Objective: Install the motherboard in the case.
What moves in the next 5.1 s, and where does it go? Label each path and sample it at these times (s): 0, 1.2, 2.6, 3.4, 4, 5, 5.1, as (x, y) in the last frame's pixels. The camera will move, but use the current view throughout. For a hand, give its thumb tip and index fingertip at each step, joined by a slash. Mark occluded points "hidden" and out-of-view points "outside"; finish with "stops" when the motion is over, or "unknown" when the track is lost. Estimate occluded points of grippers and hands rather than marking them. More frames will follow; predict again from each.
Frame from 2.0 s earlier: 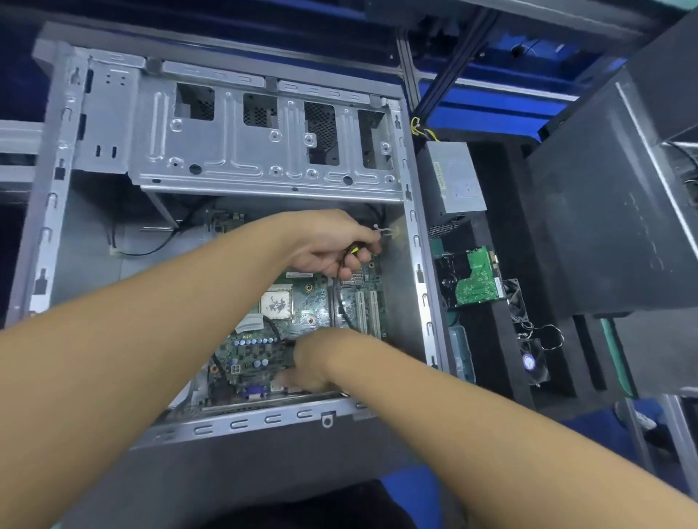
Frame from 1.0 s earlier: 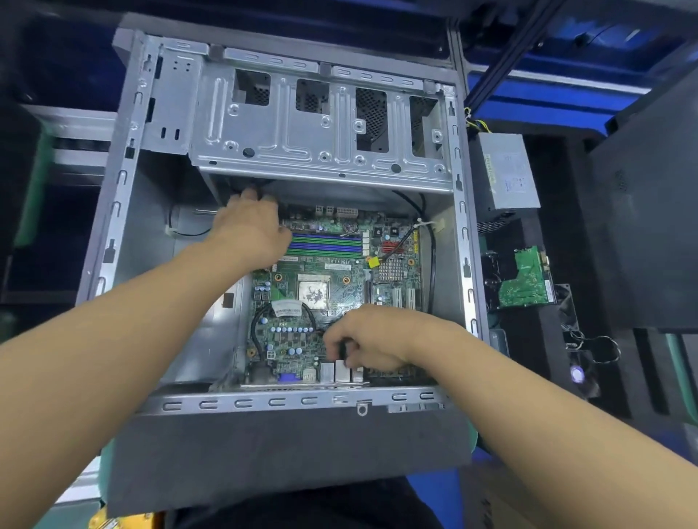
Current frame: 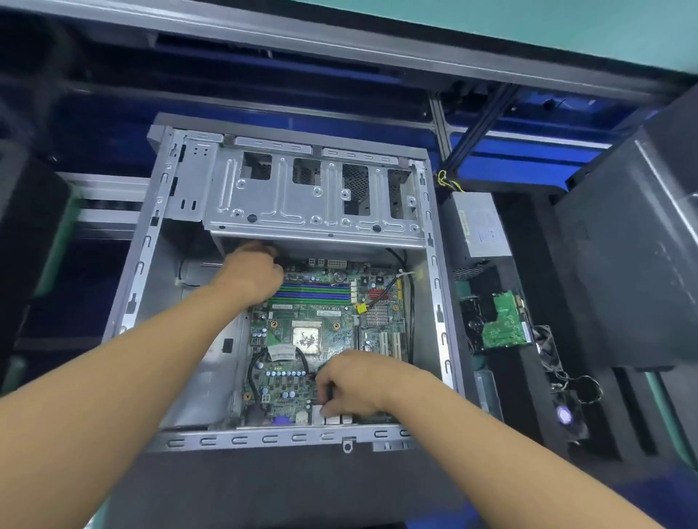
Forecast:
small screw: hidden hidden hidden hidden hidden (531, 373) (546, 362)
left hand: (273, 261)/(265, 269) (320, 278)/(314, 263) (324, 271)/(309, 307) (494, 342)/(519, 323) (488, 404)/(499, 401) (532, 389)/(538, 383) (532, 362)/(532, 355)
right hand: (323, 408)/(323, 400) (323, 370)/(322, 372) (338, 319)/(329, 323) (513, 356)/(500, 312) (491, 399)/(479, 395) (529, 361)/(532, 368) (550, 358)/(555, 368)

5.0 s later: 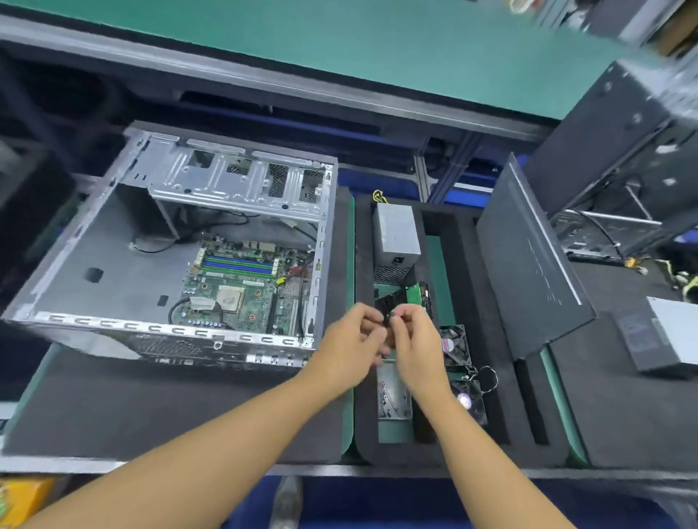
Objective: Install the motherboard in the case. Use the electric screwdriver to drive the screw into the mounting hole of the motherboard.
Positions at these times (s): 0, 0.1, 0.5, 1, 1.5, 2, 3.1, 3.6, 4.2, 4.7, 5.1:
small screw: (387, 319) (376, 291) (265, 257) outside outside outside hidden hidden hidden (176, 266) (184, 266)
left hand: (382, 327)/(384, 320) (366, 291)/(363, 283) (259, 261)/(260, 260) outside outside outside outside outside (30, 28)/(18, 23) outside/(15, 13) (66, 51)/(69, 65)
right hand: (397, 317)/(391, 316) (385, 293)/(377, 292) (270, 257)/(258, 259) outside outside outside outside (68, 76)/(83, 106) (114, 102)/(105, 123) (170, 268)/(177, 267) (184, 275)/(182, 263)

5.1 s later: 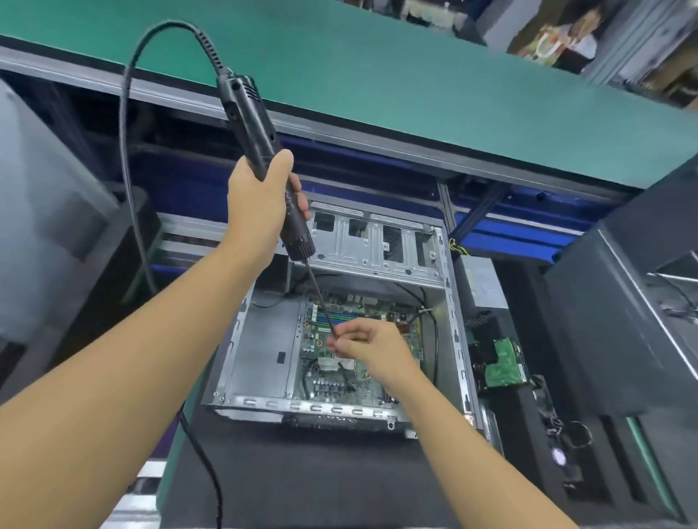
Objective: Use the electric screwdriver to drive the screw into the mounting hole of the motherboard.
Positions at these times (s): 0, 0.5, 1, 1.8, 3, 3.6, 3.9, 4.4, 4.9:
black corded electric screwdriver: (267, 167) (282, 187) (320, 239) (315, 239) (317, 240) (337, 220) (334, 228) (344, 216) (360, 207)
left hand: (288, 157)/(282, 165) (307, 180)/(301, 186) (355, 247)/(347, 243) (345, 251)/(340, 246) (319, 263)/(336, 248) (308, 285)/(314, 301) (308, 282)/(323, 295) (308, 310)/(308, 313) (298, 358)/(306, 357)
right hand: (334, 345)/(333, 334) (341, 317)/(337, 309) (351, 238)/(349, 230) (309, 296)/(335, 226) (318, 279)/(315, 236) (326, 236)/(326, 238) (326, 234)/(320, 227) (321, 212)/(326, 208) (330, 197)/(344, 209)

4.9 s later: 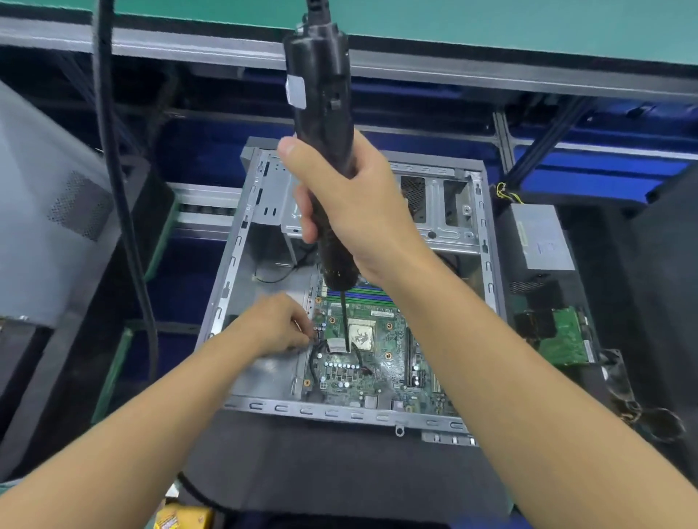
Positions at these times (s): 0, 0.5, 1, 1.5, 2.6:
black corded electric screwdriver: (328, 158) (341, 174) (345, 186) (347, 191) (391, 74)
left hand: (303, 340)/(311, 340) (307, 381)/(304, 374) (309, 385)/(306, 382) (309, 383)/(302, 374) (326, 318)/(329, 311)
right hand: (281, 147)/(304, 163) (299, 159)/(311, 170) (307, 174)/(318, 186) (312, 180)/(322, 195) (348, 19)/(360, 63)

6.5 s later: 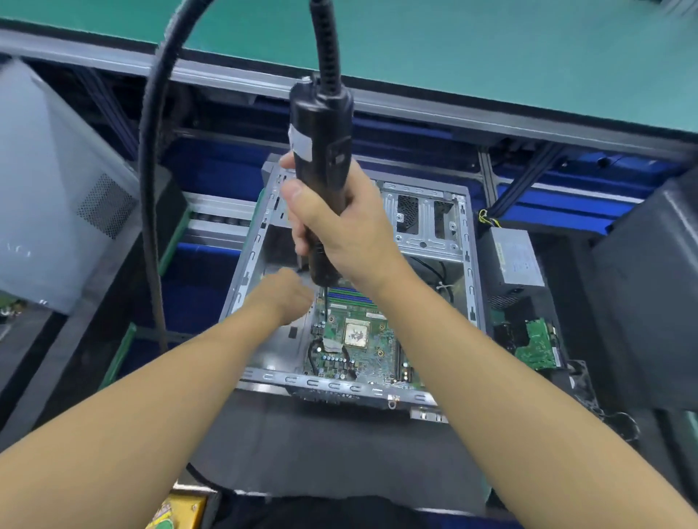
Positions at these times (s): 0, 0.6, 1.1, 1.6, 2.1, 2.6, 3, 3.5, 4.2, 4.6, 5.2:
black corded electric screwdriver: (322, 183) (598, 151) outside outside outside outside outside (635, 23) (454, 46) (420, 60) (447, 63)
small screw: hidden hidden hidden hidden hidden hidden (593, 358) (409, 292) (347, 273) (332, 271) (340, 268)
left hand: (296, 288)/(297, 302) (512, 316)/(526, 334) (533, 407)/(539, 411) (529, 421)/(523, 420) (506, 422)/(510, 423) (542, 426)/(546, 426) (583, 357)/(590, 356) (409, 300)/(407, 297) (341, 281)/(349, 278) (325, 273)/(332, 266) (339, 278)/(339, 267)
right hand: (284, 186)/(290, 184) (546, 165)/(570, 129) (660, 317)/(680, 300) (687, 335)/(683, 326) outside outside outside outside/(579, 0) (401, 20)/(409, 18) (374, 34)/(383, 28) (409, 34)/(412, 34)

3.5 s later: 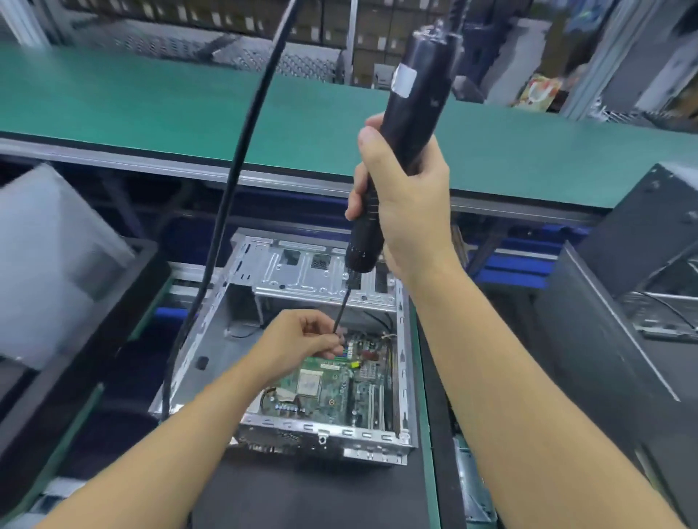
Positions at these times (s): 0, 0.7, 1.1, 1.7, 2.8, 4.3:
black corded electric screwdriver: (399, 151) (320, 160) (302, 167) (327, 167) (341, 168) (262, 253)
small screw: (336, 334) (289, 321) (277, 320) (284, 317) (280, 310) hidden
left hand: (336, 341)/(335, 338) (284, 329)/(290, 325) (272, 323)/(276, 315) (283, 326)/(284, 317) (284, 318)/(281, 302) (276, 351)/(274, 350)
right hand: (361, 138)/(367, 139) (285, 146)/(293, 145) (272, 153)/(280, 149) (300, 152)/(304, 151) (316, 154)/(320, 153) (238, 254)/(247, 240)

